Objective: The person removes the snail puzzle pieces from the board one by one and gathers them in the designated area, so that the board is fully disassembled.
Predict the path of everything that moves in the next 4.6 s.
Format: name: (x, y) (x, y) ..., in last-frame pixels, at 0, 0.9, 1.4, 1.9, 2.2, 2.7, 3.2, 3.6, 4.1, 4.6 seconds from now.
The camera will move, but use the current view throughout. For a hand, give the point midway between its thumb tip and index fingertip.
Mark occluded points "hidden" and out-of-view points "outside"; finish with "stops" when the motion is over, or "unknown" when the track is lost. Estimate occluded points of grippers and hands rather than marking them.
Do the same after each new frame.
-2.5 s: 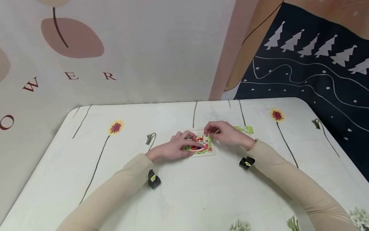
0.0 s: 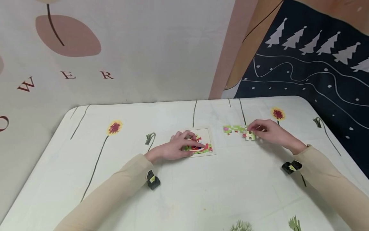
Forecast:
left hand: (193, 151) (193, 151) (193, 151) (193, 151) (187, 150) stops
right hand: (245, 132) (247, 134) (247, 134) (244, 132) (236, 132) (223, 132) (209, 134) (201, 136) (194, 137) (193, 138)

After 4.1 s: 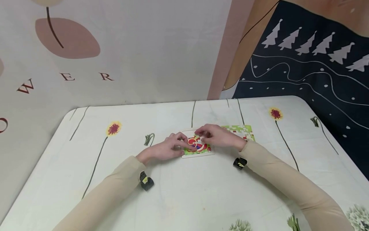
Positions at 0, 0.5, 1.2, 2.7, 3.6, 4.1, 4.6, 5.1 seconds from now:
red and yellow snail shell center puzzle piece: (197, 141) (196, 140) (197, 139) (202, 138) (215, 139) (223, 138) (232, 138) (237, 137)
right hand: (193, 137) (192, 139) (193, 136) (200, 133) (213, 133) (221, 134) (230, 133) (234, 132)

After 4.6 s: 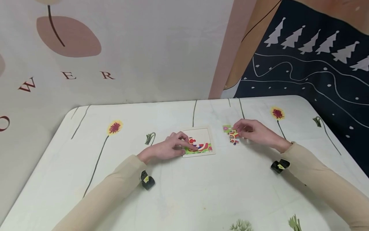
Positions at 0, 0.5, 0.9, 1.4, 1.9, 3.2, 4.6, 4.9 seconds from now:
left hand: (185, 152) (185, 152) (185, 152) (185, 152) (185, 152) (178, 150) (179, 153) (179, 154)
right hand: (231, 133) (235, 132) (236, 132) (236, 132) (238, 131) (216, 131) (187, 139) (188, 139)

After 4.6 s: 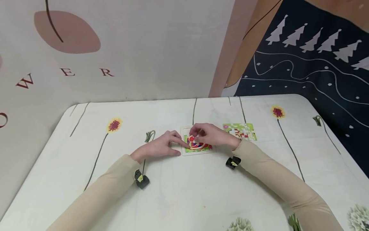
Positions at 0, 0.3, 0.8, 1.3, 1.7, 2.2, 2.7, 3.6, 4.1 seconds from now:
green puzzle edge piece with red patch: (190, 139) (190, 139) (191, 139) (199, 139) (205, 137) (212, 136) (218, 135) (230, 136) (230, 137)
right hand: (187, 138) (188, 137) (189, 136) (197, 135) (203, 133) (210, 131) (216, 131) (227, 132) (227, 134)

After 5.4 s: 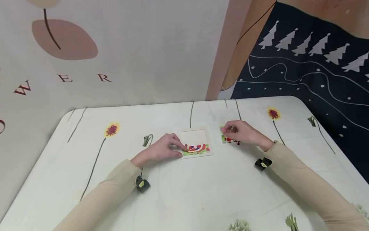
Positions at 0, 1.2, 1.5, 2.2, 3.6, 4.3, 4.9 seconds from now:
green and red puzzle corner piece: (205, 149) (205, 149) (205, 148) (205, 148) (206, 147) (214, 146) (224, 142)
left hand: (179, 154) (188, 149) stops
right hand: (219, 135) (201, 143) (201, 144) (201, 144) (203, 142) (211, 140) (221, 136)

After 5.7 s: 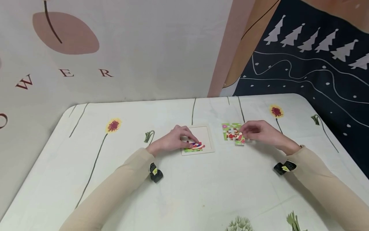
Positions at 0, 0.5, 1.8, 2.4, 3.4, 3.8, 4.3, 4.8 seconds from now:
green and red puzzle corner piece: (240, 139) (249, 140) (254, 145) stops
left hand: (191, 146) (191, 146) (190, 145) (183, 143) stops
right hand: (238, 134) (246, 136) (250, 138) (233, 135) (209, 139) (200, 142) (196, 145) (197, 144)

